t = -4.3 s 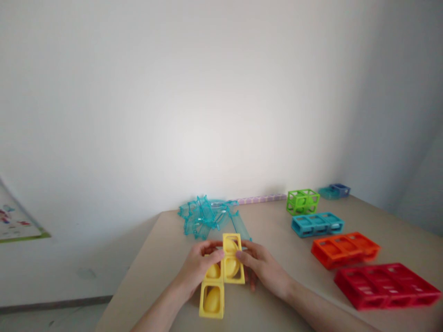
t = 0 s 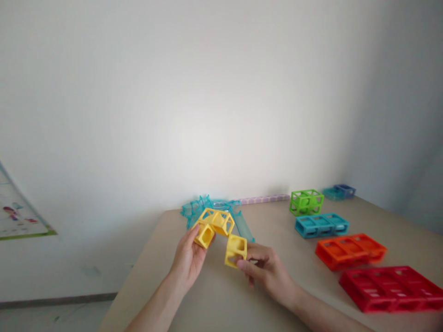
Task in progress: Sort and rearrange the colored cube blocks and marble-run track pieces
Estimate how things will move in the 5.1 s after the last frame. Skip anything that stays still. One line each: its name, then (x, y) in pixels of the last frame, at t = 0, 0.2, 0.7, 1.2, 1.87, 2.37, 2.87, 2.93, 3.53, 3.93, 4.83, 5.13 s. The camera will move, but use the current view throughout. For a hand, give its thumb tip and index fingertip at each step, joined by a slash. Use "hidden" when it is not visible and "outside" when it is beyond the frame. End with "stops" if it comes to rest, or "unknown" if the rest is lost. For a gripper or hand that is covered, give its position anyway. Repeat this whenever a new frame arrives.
yellow cube block cluster: (222, 234) (229, 236) (226, 240) (231, 254) (229, 255) (234, 243) (277, 211) (274, 211) (274, 204) stops
left hand: (199, 225)/(202, 219) (218, 236)/(218, 234) (224, 246)/(212, 232) (235, 272)/(224, 233) (230, 272)/(218, 223) (228, 260)/(217, 223) (224, 254)/(218, 226) (223, 253)/(218, 226) (223, 252)/(218, 228) (222, 252)/(218, 228) (223, 253)/(221, 230) (223, 253)/(222, 230)
right hand: (239, 258)/(242, 271) (239, 261)/(240, 273) (243, 259)/(243, 271) (239, 266)/(236, 244) (239, 272)/(235, 245) (244, 249)/(245, 231) (271, 215)/(278, 212) (272, 215)/(274, 215) (264, 209)/(263, 207) (269, 207)/(264, 212) stops

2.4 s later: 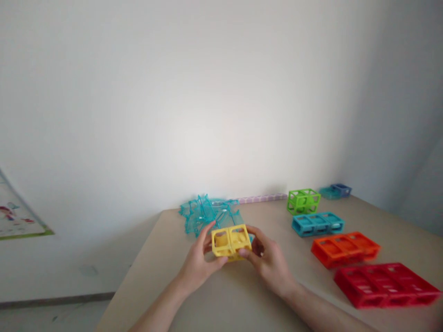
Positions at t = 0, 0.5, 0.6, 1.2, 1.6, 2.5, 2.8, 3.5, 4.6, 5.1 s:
yellow cube block cluster: (231, 242) (274, 210) (272, 210) (272, 203) stops
left hand: (226, 258)/(215, 222) (222, 253)/(216, 225) (221, 252)/(216, 225) (221, 251)/(217, 227) (220, 251)/(217, 227) (221, 252)/(219, 229) stops
right hand: (242, 247)/(243, 230) (269, 214)/(276, 211) (269, 214)/(272, 214) (262, 208)/(261, 206) (267, 206)/(261, 211) (266, 207)/(264, 207) (267, 206)/(263, 209) (267, 205)/(264, 211) (268, 209)/(275, 206) (240, 235)/(244, 223)

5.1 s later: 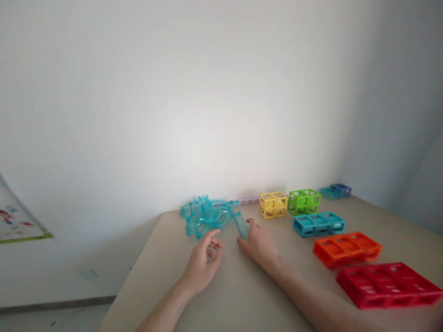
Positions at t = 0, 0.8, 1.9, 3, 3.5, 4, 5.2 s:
clear teal straight track piece: (242, 226) (201, 251) (204, 253) (204, 265) (202, 267) (197, 258) (206, 257)
clear teal straight track piece: hidden hidden (231, 217) (227, 210) (230, 226) (222, 245) (228, 245)
left hand: (220, 252)/(220, 232) (200, 227)/(203, 226) (206, 231)/(207, 232) (209, 230)/(209, 235) (210, 230)/(209, 232) (194, 225)/(205, 224) (210, 234)/(205, 237)
right hand: (241, 237)/(245, 224) (229, 234)/(227, 229) (234, 229)/(233, 224) (241, 219)/(241, 223) (242, 231)/(249, 228) (220, 265)/(218, 256) (228, 245)/(220, 252)

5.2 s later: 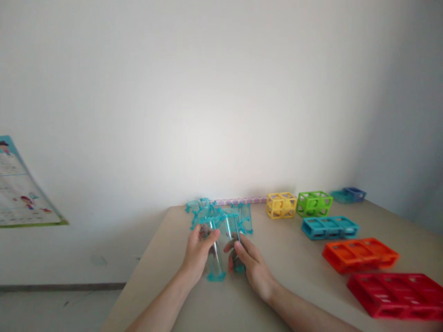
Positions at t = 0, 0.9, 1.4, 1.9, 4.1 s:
clear teal straight track piece: (214, 252) (227, 255) (222, 259) stops
clear teal straight track piece: (235, 242) (233, 248) (227, 256) stops
left hand: (217, 229)/(212, 232) (217, 234)/(216, 229) (228, 250)/(222, 231) (224, 248)/(221, 227) (224, 246)/(218, 228)
right hand: (235, 242)/(227, 249) (233, 240)/(234, 253) (233, 255)/(230, 231) (225, 259)/(223, 242) unknown

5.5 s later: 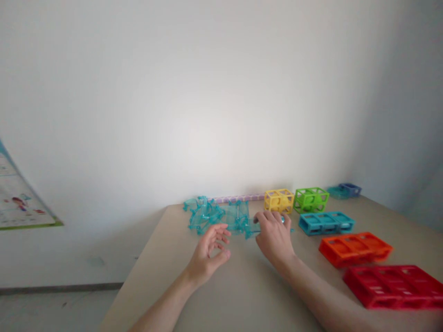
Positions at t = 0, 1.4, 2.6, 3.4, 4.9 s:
clear teal straight track piece: (267, 228) (247, 242) (273, 224) stops
clear teal straight track piece: (267, 224) (249, 238) (273, 221) stops
clear teal curved track piece: hidden (235, 216) (235, 216) (235, 216) (222, 222)
left hand: (229, 250)/(227, 227) (222, 240)/(224, 232) (223, 241)/(224, 233) (216, 238)/(216, 228) unknown
right hand: (267, 230)/(256, 223) (250, 258)/(228, 244) (263, 226)/(253, 216) (239, 249)/(228, 222) (231, 233)/(228, 233)

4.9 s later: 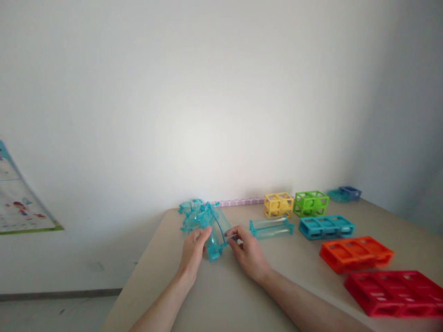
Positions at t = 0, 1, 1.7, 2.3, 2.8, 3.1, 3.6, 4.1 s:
clear teal curved track piece: hidden (203, 238) (203, 230) (210, 263) (226, 262) (226, 264) (222, 258) (226, 265)
clear teal curved track piece: (221, 227) (217, 239) (214, 242) (223, 256) (234, 260) (233, 262) (236, 256) (233, 262)
right hand: (230, 238)/(228, 238) (227, 246)/(224, 242) (229, 259)/(215, 236) (229, 251)/(227, 242) (231, 249)/(231, 236) (231, 250)/(229, 234) (235, 246)/(234, 231) (231, 253)/(229, 236)

